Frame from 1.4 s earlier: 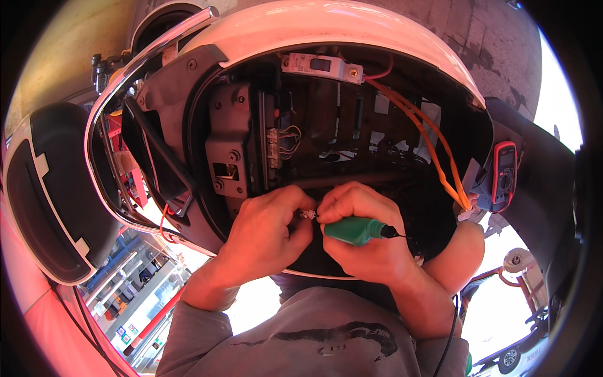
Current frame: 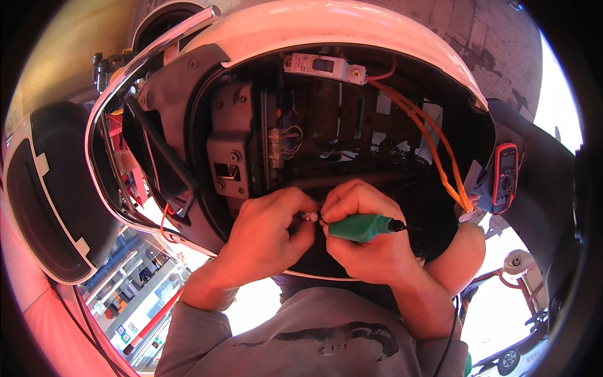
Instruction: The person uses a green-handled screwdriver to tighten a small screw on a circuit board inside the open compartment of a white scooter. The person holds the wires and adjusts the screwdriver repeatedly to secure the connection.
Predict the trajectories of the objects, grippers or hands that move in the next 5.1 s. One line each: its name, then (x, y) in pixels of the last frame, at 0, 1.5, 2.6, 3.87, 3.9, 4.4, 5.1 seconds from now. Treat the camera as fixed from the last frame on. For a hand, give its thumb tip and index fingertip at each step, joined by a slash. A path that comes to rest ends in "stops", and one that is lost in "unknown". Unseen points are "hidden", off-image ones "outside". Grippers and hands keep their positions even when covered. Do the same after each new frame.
green-handled screwdriver: (362, 227) (366, 222) (363, 226) (370, 223) (369, 223) (370, 217) (372, 225)

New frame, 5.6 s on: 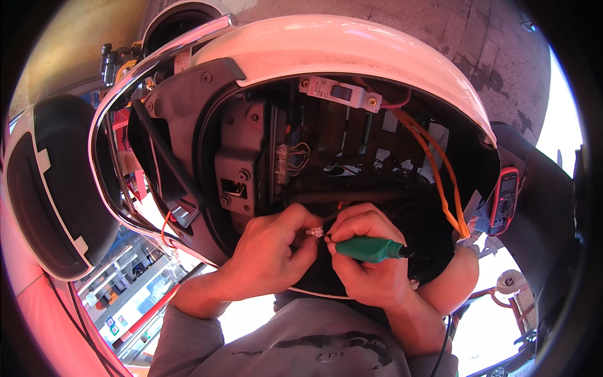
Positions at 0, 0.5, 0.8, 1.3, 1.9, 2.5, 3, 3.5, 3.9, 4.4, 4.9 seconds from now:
green-handled screwdriver: (372, 249) (370, 249) (371, 248) (370, 250) (361, 262) (358, 264) (364, 264) (364, 262) (363, 263) (358, 264) (361, 252)
left hand: (312, 240)/(311, 226) (311, 241)/(312, 226) (311, 239)/(311, 226) (310, 239)/(311, 228) (302, 237)/(306, 225) (302, 234)/(308, 222) (296, 238)/(306, 226) (296, 237)/(307, 226) (304, 236)/(310, 225) stops
right hand: (334, 246)/(334, 234) (332, 248)/(331, 235) (331, 247)/(330, 235) (330, 251)/(327, 238) (324, 261)/(326, 241) (331, 261)/(329, 238) (335, 268)/(334, 236) (336, 265)/(334, 235) (336, 266)/(334, 235) (337, 265)/(333, 238) (338, 254)/(335, 234)

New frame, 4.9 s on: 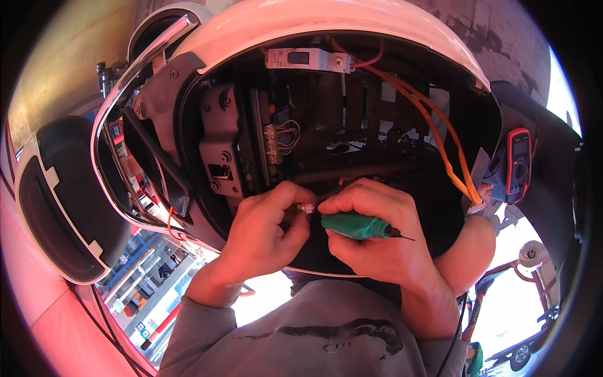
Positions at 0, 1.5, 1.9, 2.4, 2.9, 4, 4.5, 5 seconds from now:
green-handled screwdriver: (359, 226) (356, 229) (354, 241) (359, 231) (355, 231) (354, 228) (357, 218) (345, 241)
right hand: (336, 229)/(328, 208) (335, 233)/(327, 214) (337, 243)/(323, 216) (331, 236)/(326, 212) (330, 235)/(324, 214) (328, 234)/(321, 212) (326, 232)/(322, 206) (339, 248)/(318, 215)

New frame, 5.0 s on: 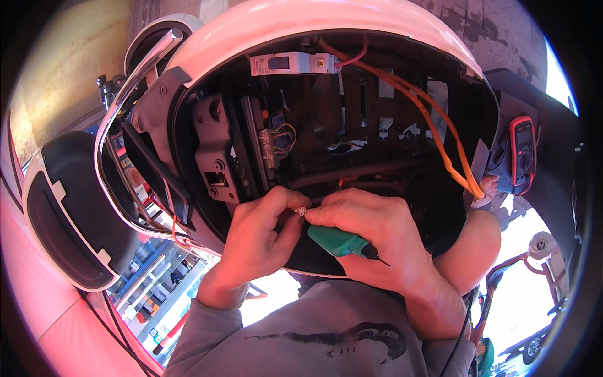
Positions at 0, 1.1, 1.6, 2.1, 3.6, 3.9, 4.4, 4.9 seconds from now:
green-handled screwdriver: (342, 242) (340, 224) (349, 227) (344, 226) (343, 229) (359, 231) (348, 229) (345, 236)
right hand: (337, 250)/(313, 217) (334, 228)/(319, 208) (336, 231)/(322, 213) (336, 231)/(321, 211) (331, 232)/(316, 213) (338, 235)/(325, 215) (333, 234)/(322, 215) (337, 237)/(319, 215)

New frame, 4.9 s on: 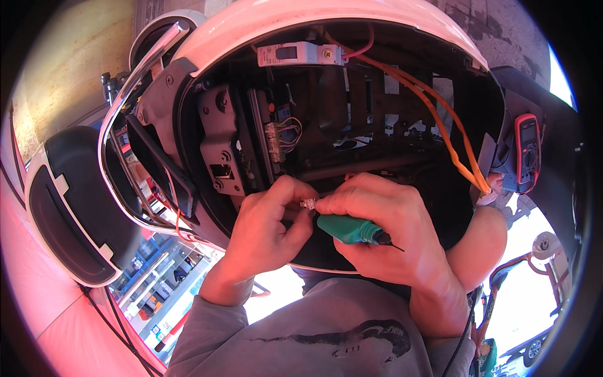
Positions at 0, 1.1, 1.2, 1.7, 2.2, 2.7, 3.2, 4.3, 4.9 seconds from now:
green-handled screwdriver: (352, 230) (354, 229) (353, 229) (349, 230) (358, 208) (376, 201) (388, 213) (388, 197) (382, 208)
right hand: (344, 232)/(326, 208) (343, 232)/(326, 208) (343, 233)/(326, 208) (343, 234)/(325, 209) (334, 224)/(321, 207) (336, 221)/(330, 199) (350, 220)/(341, 207) (346, 211)/(340, 195) (346, 217)/(336, 207)

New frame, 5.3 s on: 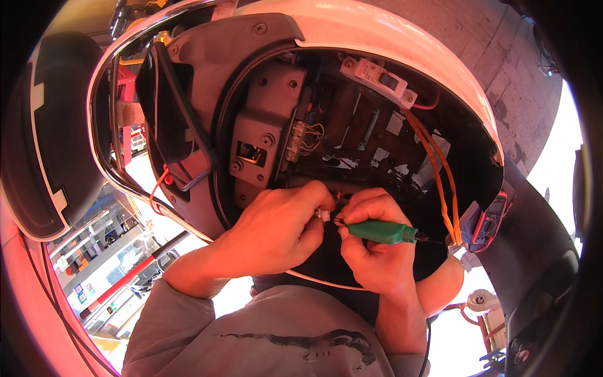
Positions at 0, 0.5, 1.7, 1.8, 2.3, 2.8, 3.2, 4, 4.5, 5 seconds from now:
green-handled screwdriver: (384, 232) (381, 233) (377, 232) (377, 231) (377, 235) (377, 236) (377, 236) (374, 238) (374, 239) (372, 244)

